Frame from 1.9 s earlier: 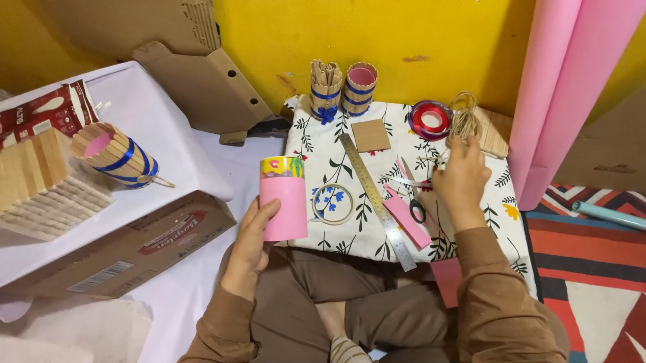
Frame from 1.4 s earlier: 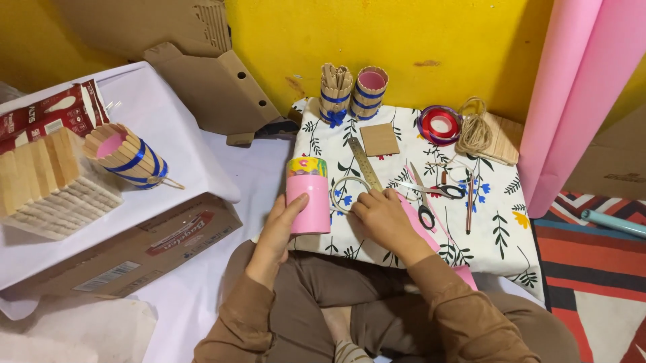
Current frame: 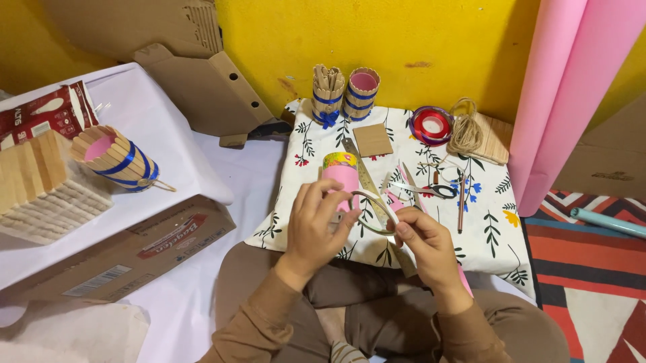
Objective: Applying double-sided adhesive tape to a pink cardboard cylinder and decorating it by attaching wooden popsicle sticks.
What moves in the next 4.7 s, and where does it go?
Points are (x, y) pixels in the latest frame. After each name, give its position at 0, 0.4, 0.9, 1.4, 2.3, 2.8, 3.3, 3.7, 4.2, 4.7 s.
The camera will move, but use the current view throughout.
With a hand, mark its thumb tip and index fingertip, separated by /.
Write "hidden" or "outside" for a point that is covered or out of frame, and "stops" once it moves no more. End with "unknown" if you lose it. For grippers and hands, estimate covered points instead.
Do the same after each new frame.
white double-sided tape roll: (373, 213) (372, 230) (376, 248) (379, 208) (389, 198) (388, 199) (387, 200) hidden hidden hidden
left hand: (362, 209)/(352, 195) (353, 240)/(336, 215) (332, 251)/(323, 213) (325, 193)/(330, 196) (329, 201)/(313, 183) (327, 200)/(310, 182) (330, 200)/(312, 183) (330, 202)/(317, 189) (331, 195)/(317, 191) (364, 200)/(320, 180)
right hand: (400, 224)/(389, 227) (372, 258)/(371, 251) (389, 261)/(390, 261) (387, 201)/(392, 209) (385, 196)/(389, 198) (382, 199)/(385, 199) (381, 201)/(385, 201) (378, 204)/(386, 205) stops

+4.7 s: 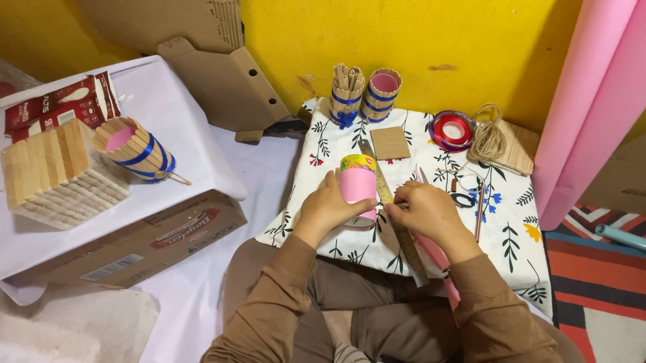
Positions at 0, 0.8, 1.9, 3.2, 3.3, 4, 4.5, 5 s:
pink paper-wrapped cylinder can: (357, 188) (347, 180) (347, 201) (329, 206) (331, 203) (327, 198) (319, 209) (325, 201)
left hand: (376, 200)/(333, 178) (340, 192)/(338, 178) (330, 222)/(344, 184) (303, 216)/(337, 181) (300, 216)/(327, 188) (295, 215)/(327, 186) (285, 222)/(333, 182) (296, 218)/(325, 193)
right hand: (391, 208)/(399, 208) (386, 205)/(389, 210) (380, 228)/(381, 225) (368, 239)/(369, 239) (367, 240)/(367, 240) (367, 228)/(369, 231) (363, 234)/(367, 236) (368, 232)/(370, 232)

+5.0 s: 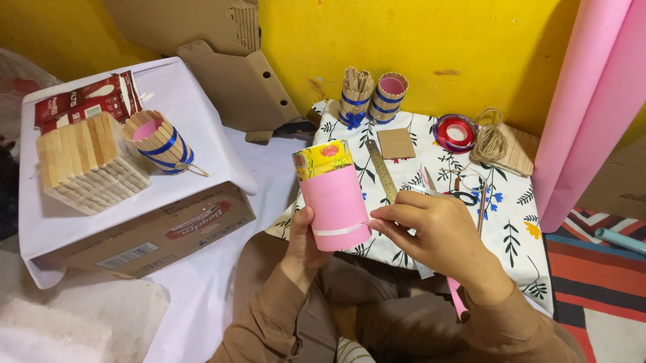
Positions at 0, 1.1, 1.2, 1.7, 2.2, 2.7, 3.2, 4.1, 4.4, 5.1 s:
pink paper-wrapped cylinder can: (333, 197) (334, 204) (334, 205) (340, 208) (349, 204) (356, 179) (361, 177) (364, 177) (372, 182) (372, 176)
left hand: (305, 212)/(332, 190) (296, 199)/(344, 180) (298, 203)/(339, 185) (305, 199)/(348, 187) (323, 200)/(349, 196) (339, 171)/(346, 175) (346, 165)/(349, 154) (348, 163)/(356, 157) (362, 172)/(368, 153) (389, 240)/(382, 218)
right hand: (377, 220)/(379, 222) (380, 231)/(379, 232) (382, 231)/(379, 233) (387, 229)/(375, 241) (392, 236)/(382, 230) (389, 206)/(390, 204) (371, 224)/(379, 207) (409, 182)/(425, 156) (380, 160)/(408, 135) (390, 156)/(411, 138)

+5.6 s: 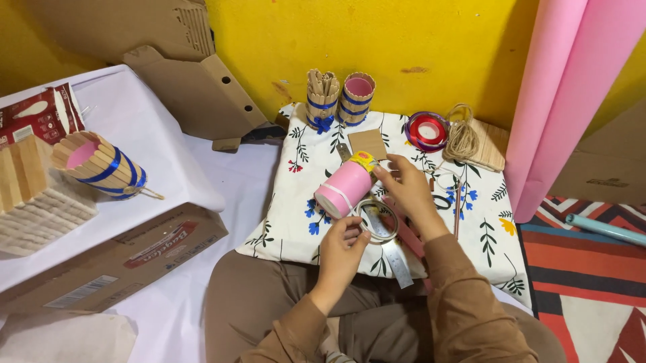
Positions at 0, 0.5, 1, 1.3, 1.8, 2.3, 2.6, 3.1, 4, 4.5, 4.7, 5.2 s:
white double-sided tape roll: (376, 219) (374, 219) (378, 235) (377, 237) (374, 232) (373, 231) (373, 231) (374, 232) (388, 243) (407, 233) stops
black-handled scissors: (432, 200) (417, 201) (434, 200) (430, 205) (403, 192) (394, 192) (392, 191) (393, 193) (427, 189) (447, 214) stops
left hand: (369, 234)/(361, 221) (367, 229)/(354, 220) (372, 235)/(354, 215) (371, 241)/(357, 216) (369, 239)/(354, 215) (370, 239)/(356, 215) (368, 239)/(358, 216) (369, 241)/(356, 217) (374, 258)/(364, 236) (395, 228)/(398, 212) (388, 229)/(384, 228) (365, 209)/(328, 174)
right hand: (374, 168)/(388, 158) (422, 229)/(427, 203) (453, 212)/(444, 198) (446, 218)/(425, 208) (427, 206)/(407, 201) (420, 203)/(404, 202) (417, 203)/(401, 202) (421, 210)/(401, 204) (437, 208)/(439, 204) (416, 190)/(403, 164) (384, 199)/(352, 164) (381, 211)/(349, 179)

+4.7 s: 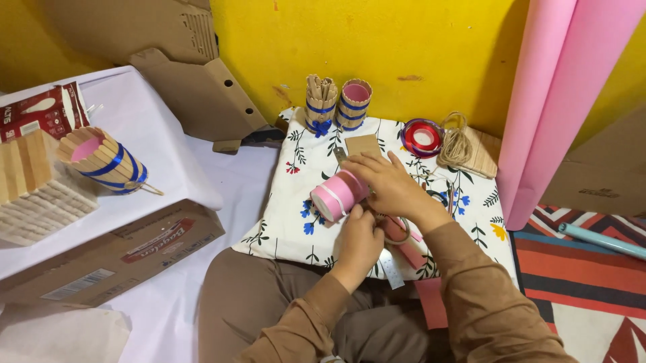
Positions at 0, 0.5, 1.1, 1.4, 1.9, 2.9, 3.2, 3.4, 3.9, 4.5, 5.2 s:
pink paper-wrapped cylinder can: (341, 192) (341, 195) (345, 201) (340, 207) (336, 218) (327, 214) (326, 218) stops
left hand: (378, 229)/(375, 228) (355, 207)/(321, 174) (347, 225)/(332, 186) (343, 240)/(328, 197) (333, 252)/(327, 213) (344, 258)/(333, 211) (348, 261)/(330, 211) (349, 262)/(331, 212) (347, 264)/(328, 219) stops
right hand: (375, 199)/(345, 165) (372, 211)/(341, 179) (374, 215)/(341, 163) (367, 248)/(394, 177) (352, 260)/(389, 190) (355, 261)/(360, 255) (354, 261)/(360, 253) (355, 263)/(358, 256) (351, 264)/(369, 264) (356, 260)/(363, 248) (361, 258)/(363, 255)

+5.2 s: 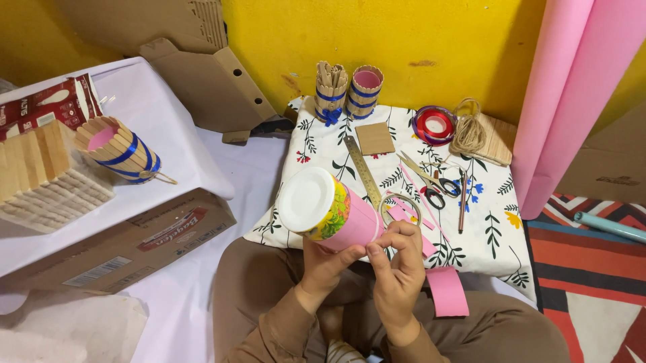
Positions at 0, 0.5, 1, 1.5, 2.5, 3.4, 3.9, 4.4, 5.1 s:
pink paper-wrapped cylinder can: (331, 213) (332, 212) (330, 248) (330, 254) (331, 234) (320, 233) (325, 239) (330, 240) (333, 240)
left hand: (359, 252)/(341, 210) (360, 254)/(338, 207) (375, 264)/(341, 205) (374, 265)/(330, 211) (366, 264)/(327, 199) (359, 259)/(328, 205) (367, 265)/(330, 200) (372, 267)/(336, 200) (370, 260)/(337, 206)
right hand: (371, 249)/(372, 246) (368, 254)/(373, 248) (367, 263)/(373, 259) (364, 265)/(373, 261) (362, 257)/(373, 256) (368, 255)/(370, 247) (367, 251)/(373, 251) (360, 253)/(376, 252) (367, 250)/(378, 249)

